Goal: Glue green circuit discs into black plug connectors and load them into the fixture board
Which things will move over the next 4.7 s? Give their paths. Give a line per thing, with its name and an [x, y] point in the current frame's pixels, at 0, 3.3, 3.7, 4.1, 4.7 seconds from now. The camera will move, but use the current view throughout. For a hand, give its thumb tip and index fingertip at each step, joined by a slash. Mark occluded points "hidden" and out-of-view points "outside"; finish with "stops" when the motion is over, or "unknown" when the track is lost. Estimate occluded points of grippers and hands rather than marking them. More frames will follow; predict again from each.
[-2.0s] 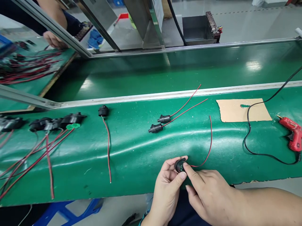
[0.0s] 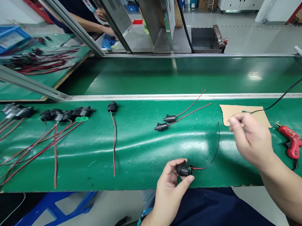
black plug connector with red wire: [184, 169] hidden [158, 137] stops
black plug connector with red wire: [112, 107] [81, 141] [121, 153] [159, 151] [185, 194]
left hand: [192, 174]/[184, 162] [92, 139]/[102, 140] [133, 148]/[137, 154] [168, 149]/[169, 153] [191, 181]/[190, 184]

